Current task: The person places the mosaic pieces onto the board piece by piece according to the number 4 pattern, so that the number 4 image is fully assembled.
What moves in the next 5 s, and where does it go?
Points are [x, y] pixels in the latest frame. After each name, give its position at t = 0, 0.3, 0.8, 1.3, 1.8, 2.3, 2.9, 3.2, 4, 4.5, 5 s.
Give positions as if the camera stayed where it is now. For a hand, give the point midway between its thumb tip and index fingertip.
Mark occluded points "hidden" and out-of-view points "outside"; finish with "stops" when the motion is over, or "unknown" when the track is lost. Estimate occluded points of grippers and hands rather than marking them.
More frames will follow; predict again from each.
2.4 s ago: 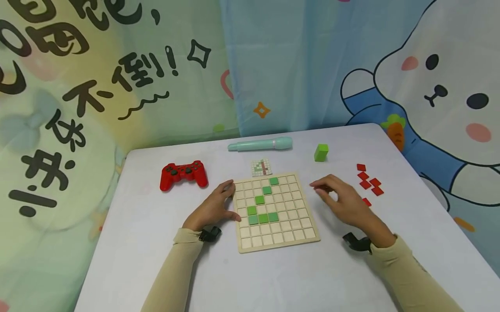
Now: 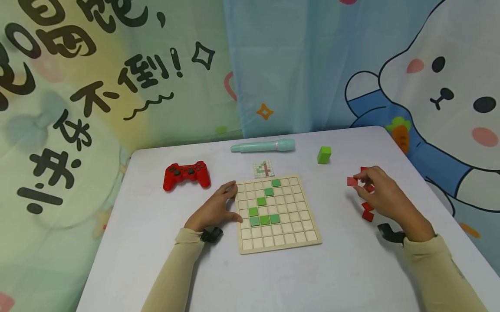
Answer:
red square mosaic tile: [352, 182] [324, 182] [285, 189] [278, 190] stops
red square mosaic tile: [367, 206] [367, 206] [367, 206] [367, 206] [367, 206] [367, 206] [367, 206] [367, 206] [363, 199] [304, 195] [283, 197]
right hand: [358, 185] [331, 184] [292, 190] [285, 192] [293, 187] [369, 187] [373, 202] [372, 203] [367, 200] [311, 195] [290, 196]

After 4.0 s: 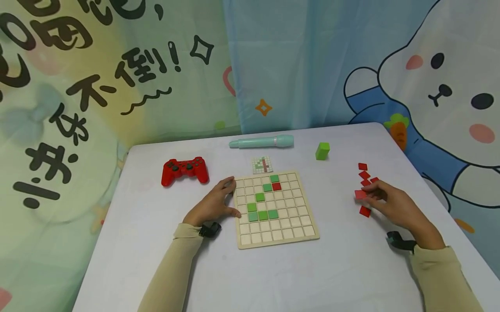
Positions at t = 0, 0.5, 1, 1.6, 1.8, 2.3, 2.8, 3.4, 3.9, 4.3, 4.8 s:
red square mosaic tile: [361, 195] [302, 191] [282, 193] stops
red square mosaic tile: [365, 211] [365, 211] [365, 211] [365, 211] [365, 211] [365, 211] [365, 211] [365, 211] [367, 211] [366, 210] [346, 197]
right hand: [364, 196] [310, 191] [289, 193] [285, 194] [285, 195] [287, 187] [357, 186] [374, 203] [369, 211] [371, 211] [350, 201]

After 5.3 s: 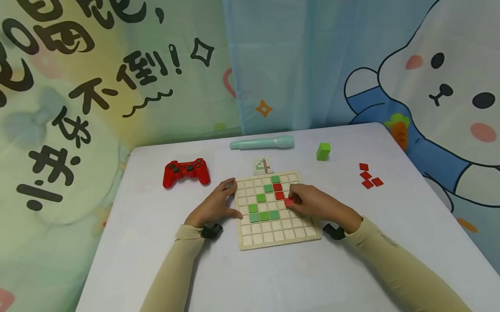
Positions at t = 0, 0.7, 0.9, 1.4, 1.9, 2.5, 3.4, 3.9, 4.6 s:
red square mosaic tile: [377, 182] [377, 182] [377, 182] [377, 182] [377, 182] [377, 182] [381, 183] [365, 180] [289, 211]
right hand: [296, 203] [287, 205] [287, 206] [325, 191] [388, 182] [384, 180] [385, 183] [367, 183] [295, 213]

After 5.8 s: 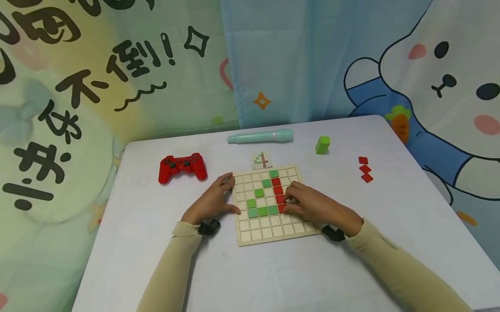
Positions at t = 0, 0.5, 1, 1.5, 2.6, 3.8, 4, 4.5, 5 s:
red square mosaic tile: [367, 178] [367, 178] [367, 178] [367, 178] [298, 213] [285, 219] stops
right hand: [292, 204] [366, 172] [376, 179] [373, 181] [306, 213] [293, 220] [307, 200] [372, 166] [371, 170]

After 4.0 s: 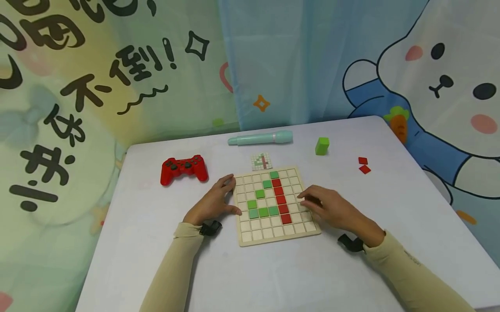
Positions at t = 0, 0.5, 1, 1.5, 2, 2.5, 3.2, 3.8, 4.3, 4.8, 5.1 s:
red square mosaic tile: [365, 169] [365, 169] [365, 169] [365, 168] [356, 172] [310, 202] [289, 228] stops
right hand: [307, 201] [371, 166] [371, 170] [371, 171] [361, 174] [317, 204] [297, 228] [297, 230] [296, 230] [328, 186] [370, 161]

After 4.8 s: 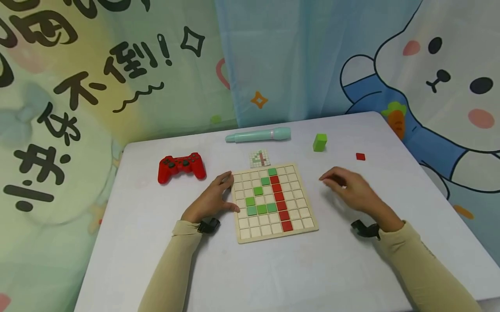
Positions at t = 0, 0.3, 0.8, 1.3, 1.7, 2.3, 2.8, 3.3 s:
red square mosaic tile: [360, 157] [360, 157] [360, 157] [360, 157] [353, 165] [300, 196] [291, 205] [290, 205]
right hand: [326, 183] [368, 157] [368, 157] [366, 160] [358, 164] [307, 195] [297, 204] [297, 204]

